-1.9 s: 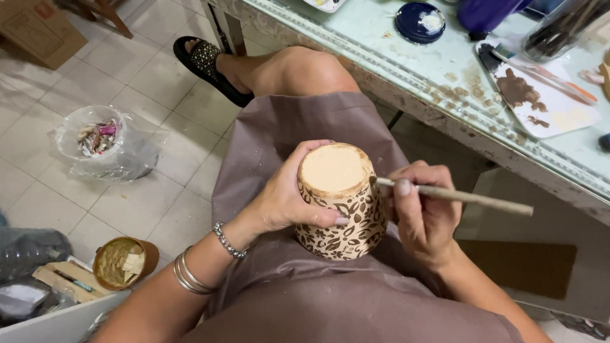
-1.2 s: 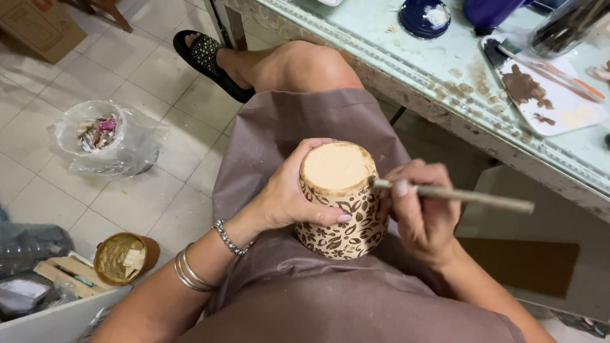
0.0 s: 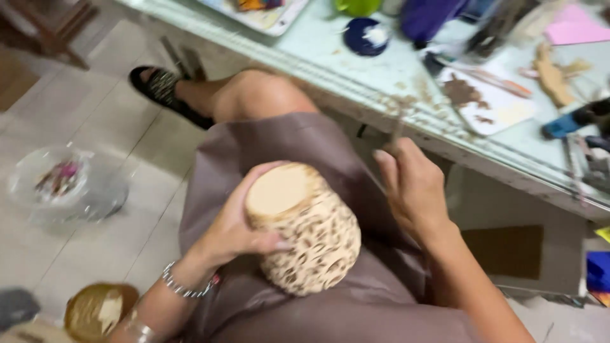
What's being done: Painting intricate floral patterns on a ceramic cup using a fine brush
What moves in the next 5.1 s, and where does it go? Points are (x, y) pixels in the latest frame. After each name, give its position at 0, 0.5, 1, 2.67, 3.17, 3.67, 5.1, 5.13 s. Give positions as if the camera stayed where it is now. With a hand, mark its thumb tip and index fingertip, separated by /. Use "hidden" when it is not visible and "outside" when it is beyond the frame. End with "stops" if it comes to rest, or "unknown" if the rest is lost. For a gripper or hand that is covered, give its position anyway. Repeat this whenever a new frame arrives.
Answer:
cream ceramic cup with brown floral pattern: (304, 229) (323, 219) (307, 201) hidden hidden (308, 209) stops
thick brush with pale wooden handle: (396, 133) (378, 85) stops
left hand: (287, 246)/(286, 167) (304, 237)/(307, 170) (288, 213)/(292, 156) unknown
right hand: (381, 156)/(391, 164) (378, 86)/(387, 76) outside outside outside outside outside outside

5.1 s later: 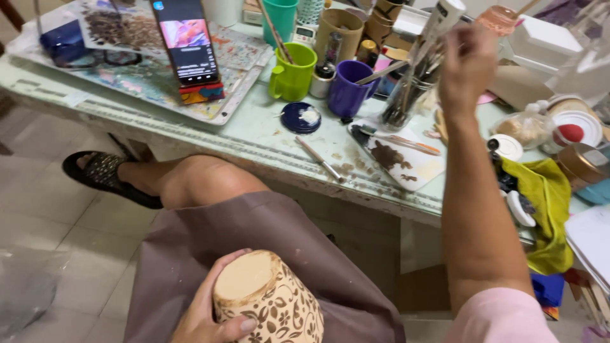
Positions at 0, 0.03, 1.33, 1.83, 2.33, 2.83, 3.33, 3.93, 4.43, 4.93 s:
cream ceramic cup with brown floral pattern: (268, 302) (268, 302) (265, 307) (268, 298) (268, 298) (269, 297) (268, 297) (269, 317) (261, 310) (257, 315)
long fine brush with black speckled handle: hidden hidden hidden hidden (430, 141) (426, 141) (424, 141) (417, 140) (372, 291) (349, 316)
left hand: (252, 322)/(249, 253) (251, 323)/(250, 254) (249, 319)/(249, 254) (247, 311)/(249, 253) (247, 311)/(249, 255) (249, 307)/(251, 253) (249, 309)/(251, 253) (253, 317)/(252, 259) (244, 323)/(234, 252) (246, 329)/(236, 255)
right hand: (449, 31)/(449, 33) (462, 22)/(460, 24) unknown

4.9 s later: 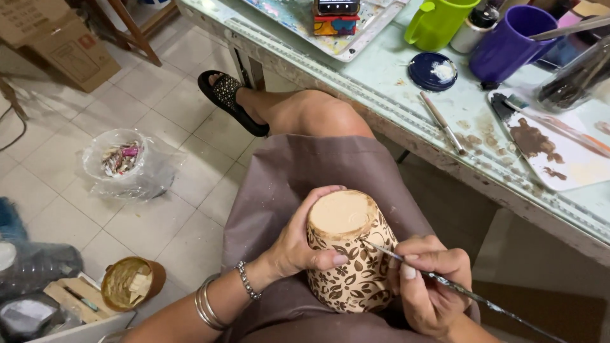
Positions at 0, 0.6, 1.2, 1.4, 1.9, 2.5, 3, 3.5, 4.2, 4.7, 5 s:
long fine brush with black speckled handle: (459, 290) (456, 292) (457, 292) (459, 292) (459, 291) (461, 290) (465, 287) (470, 296) (459, 293) (467, 288) (475, 289)

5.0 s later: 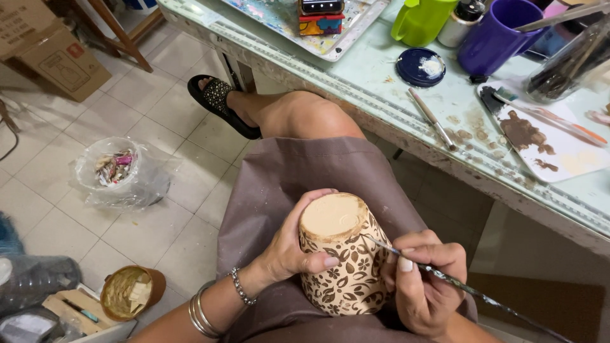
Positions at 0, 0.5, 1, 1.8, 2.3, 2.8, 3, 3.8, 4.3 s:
long fine brush with black speckled handle: (464, 288) (485, 290) (473, 291) (471, 288) (473, 288) (467, 296) stops
right hand: (407, 258)/(411, 256) (423, 266)/(423, 259) (401, 267)/(412, 266) (391, 259)/(401, 259) (392, 260)/(403, 264) (390, 266)/(398, 264) (387, 266)/(396, 265) (389, 265)/(399, 267) (400, 265)/(410, 267)

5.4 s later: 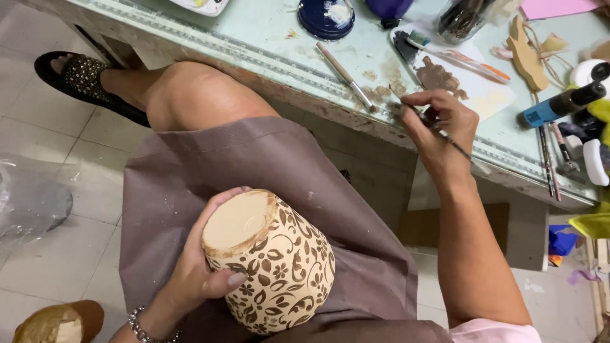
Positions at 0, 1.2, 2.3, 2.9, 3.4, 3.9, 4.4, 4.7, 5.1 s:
cream ceramic cup with brown floral pattern: (270, 261) (270, 261) (264, 277) stops
long fine brush with black speckled handle: (431, 124) (508, 50) (428, 313) (421, 313) (415, 315) stops
left hand: (241, 278)/(248, 191) (240, 277)/(245, 191) (238, 292)/(241, 203) stops
right hand: (410, 105)/(406, 101) (454, 56)/(453, 56) (338, 295)/(348, 293) (337, 285)/(347, 281) (333, 290)/(341, 287) (328, 294)/(336, 293) (328, 300)/(339, 298) (327, 302)/(337, 300) (326, 308)/(337, 307)

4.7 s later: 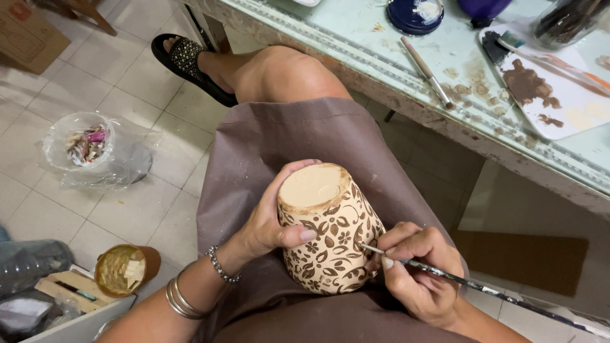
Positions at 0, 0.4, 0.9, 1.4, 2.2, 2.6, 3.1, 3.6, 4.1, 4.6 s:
long fine brush with black speckled handle: (471, 285) (472, 285) (477, 284) (482, 282) (481, 266) (483, 265) (475, 280) (446, 291) (446, 292) (456, 294)
right hand: (386, 259)/(396, 259) (386, 262)/(396, 265) (391, 263)/(396, 266) (395, 256)/(404, 262) (397, 251)/(407, 254) (398, 248)/(408, 251) (398, 257)/(408, 259) (390, 265)/(403, 268) stops

